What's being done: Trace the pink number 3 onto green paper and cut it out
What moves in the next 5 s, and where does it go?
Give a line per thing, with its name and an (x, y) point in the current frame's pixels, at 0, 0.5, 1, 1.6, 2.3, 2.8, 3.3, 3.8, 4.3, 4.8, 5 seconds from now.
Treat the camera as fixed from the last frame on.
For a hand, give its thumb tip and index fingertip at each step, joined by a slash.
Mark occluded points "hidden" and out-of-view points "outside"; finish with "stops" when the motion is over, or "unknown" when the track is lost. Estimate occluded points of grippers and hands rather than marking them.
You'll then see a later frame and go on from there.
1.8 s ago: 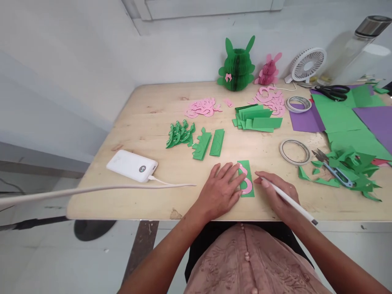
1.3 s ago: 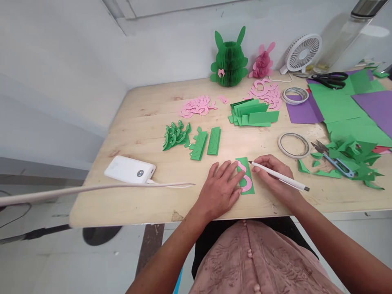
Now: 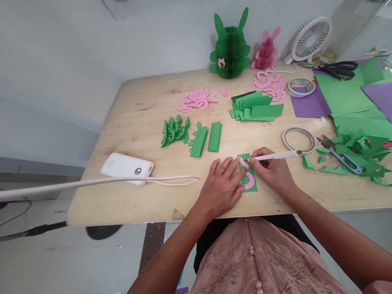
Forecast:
white pen: (274, 156) (273, 156) (273, 156) (275, 158) (276, 160) (277, 162) (278, 162) (283, 164) stops
right hand: (250, 160)/(252, 161) (249, 160)/(251, 161) (249, 161)/(250, 161) (250, 161)/(252, 163) (251, 163)/(253, 165) (253, 163)/(254, 165) (254, 165)/(255, 166) stops

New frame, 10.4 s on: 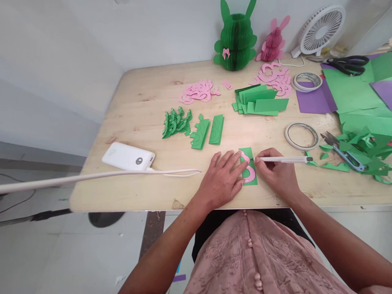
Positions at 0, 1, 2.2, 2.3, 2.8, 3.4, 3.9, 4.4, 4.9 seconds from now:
white pen: (284, 159) (283, 159) (281, 161) (281, 161) (280, 162) (282, 161) (286, 172) (281, 184) (285, 171)
right hand: (256, 160)/(258, 162) (256, 161)/(258, 164) (254, 163)/(256, 165) (255, 163)/(256, 165) (254, 164)/(256, 167) (254, 163)/(256, 166) (257, 168)/(255, 169) (257, 173)/(254, 173) (257, 169)/(256, 169)

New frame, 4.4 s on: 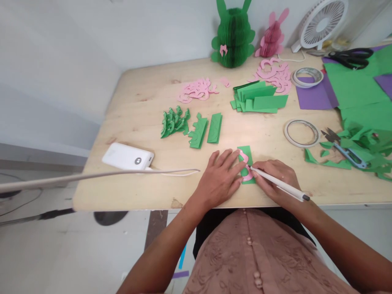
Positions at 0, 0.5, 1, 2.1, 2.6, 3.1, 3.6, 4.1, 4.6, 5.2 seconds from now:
white pen: (279, 183) (284, 170) (282, 159) (280, 160) (280, 160) (281, 161) (291, 170) (280, 200) stops
right hand: (255, 172)/(252, 171) (256, 167)/(254, 168) (253, 162)/(255, 165) (252, 162)/(254, 166) (253, 162)/(255, 165) (254, 163)/(256, 166) (257, 167)/(255, 165) (258, 179)/(250, 174) stops

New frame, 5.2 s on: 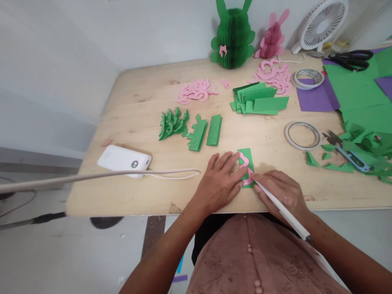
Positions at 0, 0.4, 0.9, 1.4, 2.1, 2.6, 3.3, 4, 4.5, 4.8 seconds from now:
white pen: (281, 207) (281, 211) (280, 212) (289, 196) (283, 163) (282, 163) (282, 163) (283, 165) (285, 167) (285, 169)
right hand: (258, 185)/(250, 182) (257, 187)/(246, 182) (256, 188)/(247, 181) (260, 182)/(251, 177) (254, 165)/(254, 169) (254, 165)/(254, 168) (255, 166)/(255, 169) (255, 166)/(255, 171) stops

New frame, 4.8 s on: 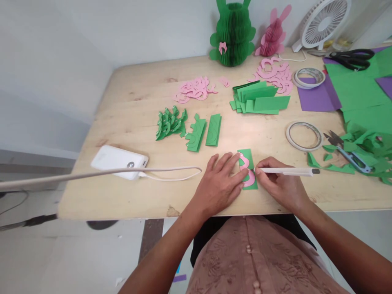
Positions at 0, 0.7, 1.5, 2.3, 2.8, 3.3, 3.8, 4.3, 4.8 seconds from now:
white pen: (287, 171) (289, 175) (290, 175) (291, 176) (291, 175) (301, 194) (281, 223) (281, 221) (301, 207)
right hand: (257, 170)/(257, 174) (258, 171)/(258, 176) (259, 172)/(260, 176) (260, 172)/(262, 178) (261, 173)/(262, 179) (265, 181)/(260, 175) (259, 192)/(250, 186) (260, 193)/(249, 185) (264, 193)/(256, 185)

